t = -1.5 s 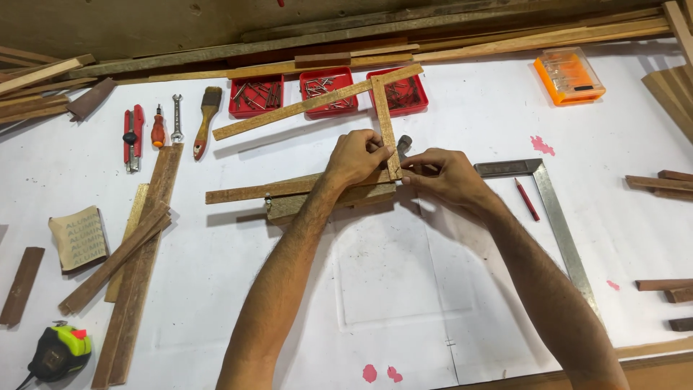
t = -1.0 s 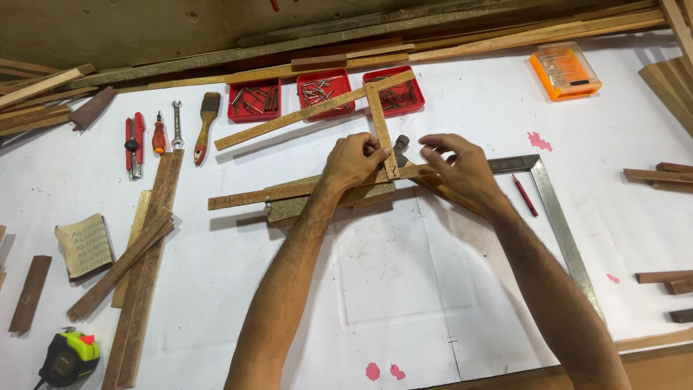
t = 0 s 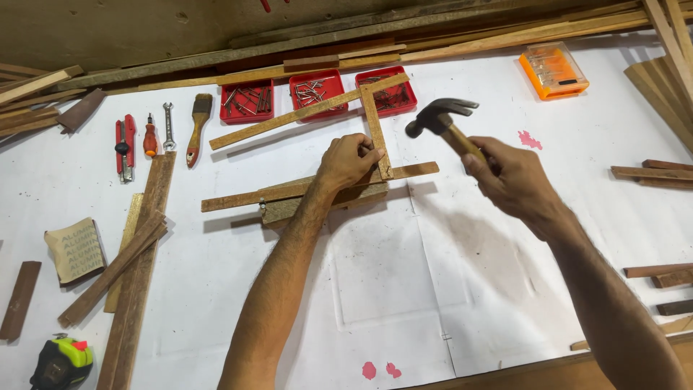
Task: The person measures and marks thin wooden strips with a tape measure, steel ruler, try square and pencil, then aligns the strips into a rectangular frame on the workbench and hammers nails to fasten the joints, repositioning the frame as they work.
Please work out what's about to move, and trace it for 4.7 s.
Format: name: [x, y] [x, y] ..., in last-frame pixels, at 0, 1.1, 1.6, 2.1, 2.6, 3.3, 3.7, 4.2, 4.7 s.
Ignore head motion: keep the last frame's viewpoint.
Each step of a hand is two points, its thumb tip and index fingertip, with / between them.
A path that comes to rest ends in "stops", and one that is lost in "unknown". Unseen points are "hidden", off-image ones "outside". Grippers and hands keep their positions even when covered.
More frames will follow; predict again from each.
claw hammer with wooden handle: [459, 141] [425, 161] [426, 159] [430, 157] [430, 157] [421, 171] [432, 156] [427, 157] [423, 164]
right hand: [469, 156]/[466, 148] [437, 177]/[440, 183] [438, 181]/[437, 175] [439, 180]/[438, 173] [437, 179]/[435, 174] [435, 188]/[435, 187] [443, 175]/[443, 161] [439, 175]/[439, 162] [435, 181]/[435, 166]

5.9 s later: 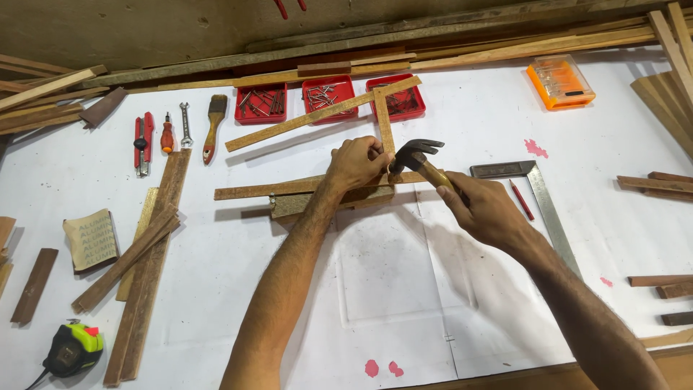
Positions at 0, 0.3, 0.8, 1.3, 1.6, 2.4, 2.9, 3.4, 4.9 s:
claw hammer with wooden handle: [431, 173] [446, 153] [445, 156] [439, 164] [441, 157] [427, 176] [434, 162] [449, 144] [428, 177]
right hand: [441, 191]/[439, 180] [454, 175]/[452, 164] [451, 178]/[451, 162] [447, 186]/[445, 183] [451, 176]/[449, 164] [435, 191]/[434, 177] [446, 180]/[443, 172] [457, 165]/[457, 152] [436, 193]/[434, 183]

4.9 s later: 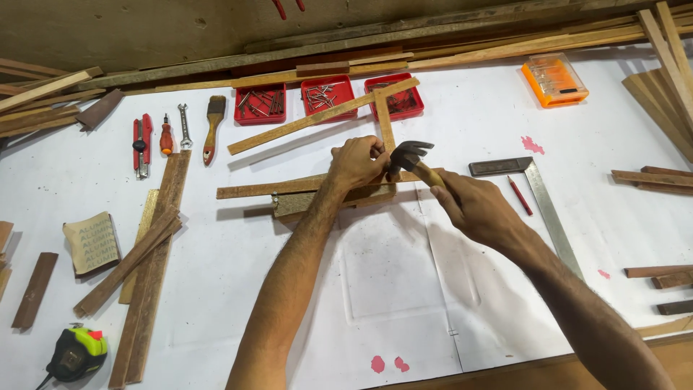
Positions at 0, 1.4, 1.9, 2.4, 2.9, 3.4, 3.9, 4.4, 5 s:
claw hammer with wooden handle: [427, 174] [434, 166] [429, 173] [428, 174] [437, 166] [435, 161] [437, 163] [433, 171] [431, 175]
right hand: [435, 189]/[433, 180] [442, 185]/[442, 178] [437, 187]/[435, 176] [438, 191]/[435, 176] [446, 181]/[444, 175] [445, 180]/[443, 170] [446, 180]/[446, 174] [441, 186]/[445, 190] [443, 190]/[441, 181]

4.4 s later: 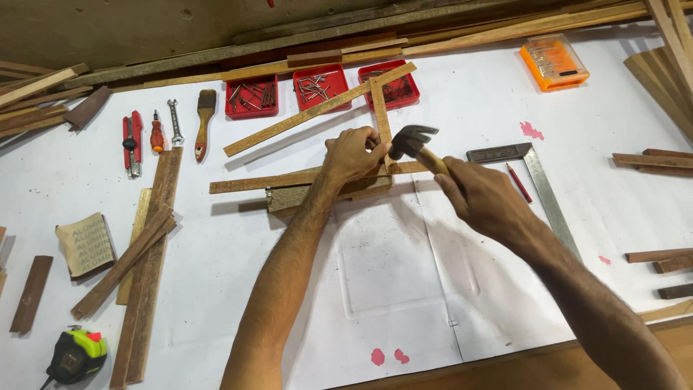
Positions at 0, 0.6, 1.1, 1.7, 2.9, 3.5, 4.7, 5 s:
claw hammer with wooden handle: [431, 161] [429, 166] [429, 167] [430, 163] [423, 171] [441, 156] [465, 108] [478, 117]
right hand: [440, 177]/[444, 181] [442, 181]/[439, 171] [440, 184]/[438, 172] [442, 178]/[445, 179] [434, 183]/[430, 169] [445, 171]/[445, 167] [458, 119]/[464, 101] [458, 120]/[462, 111]

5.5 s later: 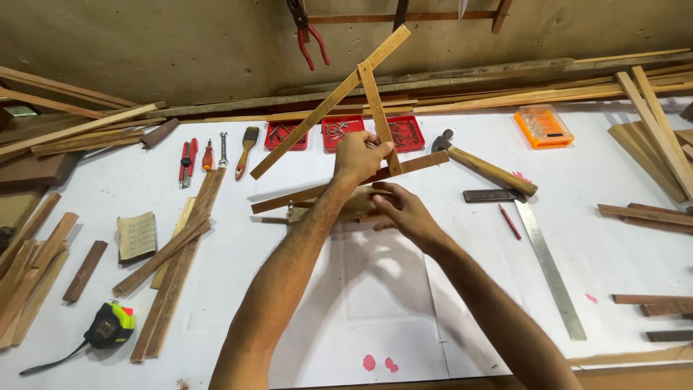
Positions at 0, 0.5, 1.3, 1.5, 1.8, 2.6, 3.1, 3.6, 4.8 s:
frame of three wooden strips: [379, 117] [344, 84] [398, 93] [408, 123] [400, 135] [411, 152] [412, 145] [427, 139] [383, 133]
left hand: [392, 146]/[382, 150] [368, 111]/[360, 117] [323, 194]/[327, 214] [325, 201]/[324, 224] [323, 206]/[320, 228] [308, 217]/[313, 201] [304, 217]/[308, 203] [289, 206]/[293, 193] [249, 201]/[255, 195]
right hand: [375, 200]/[372, 189] [361, 156]/[353, 157] [427, 141]/[417, 149] [432, 165]/[422, 174] [399, 192]/[393, 197] [396, 194]/[395, 197] [392, 194]/[392, 199] [385, 199]/[385, 199] [393, 194]/[382, 196]

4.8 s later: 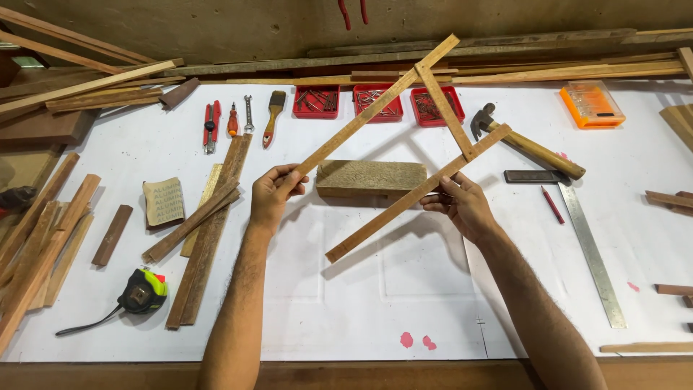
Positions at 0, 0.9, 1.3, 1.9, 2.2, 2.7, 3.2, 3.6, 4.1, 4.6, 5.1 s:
frame of three wooden strips: [445, 110] [437, 125] [438, 130] [456, 111] [461, 113] [448, 122] [442, 129] [445, 133] [478, 127] [483, 156] [474, 153]
left hand: [297, 174]/[301, 168] [292, 178]/[286, 170] [291, 179]/[285, 170] [306, 176]/[300, 167] [331, 194]/[324, 183] [319, 198]/[314, 186] [313, 196]/[311, 181] [327, 185]/[316, 166] [337, 148]/[329, 137] [350, 146]/[347, 138] [393, 183]/[386, 148]
right hand: [447, 176]/[433, 177] [450, 178]/[439, 181] [455, 176]/[443, 179] [475, 166]/[461, 169] [485, 162]/[472, 166] [472, 168]/[460, 172] [471, 170]/[458, 178] [458, 178]/[459, 178] [464, 185]/[468, 179] [460, 203]/[466, 205] [460, 202]/[456, 216]

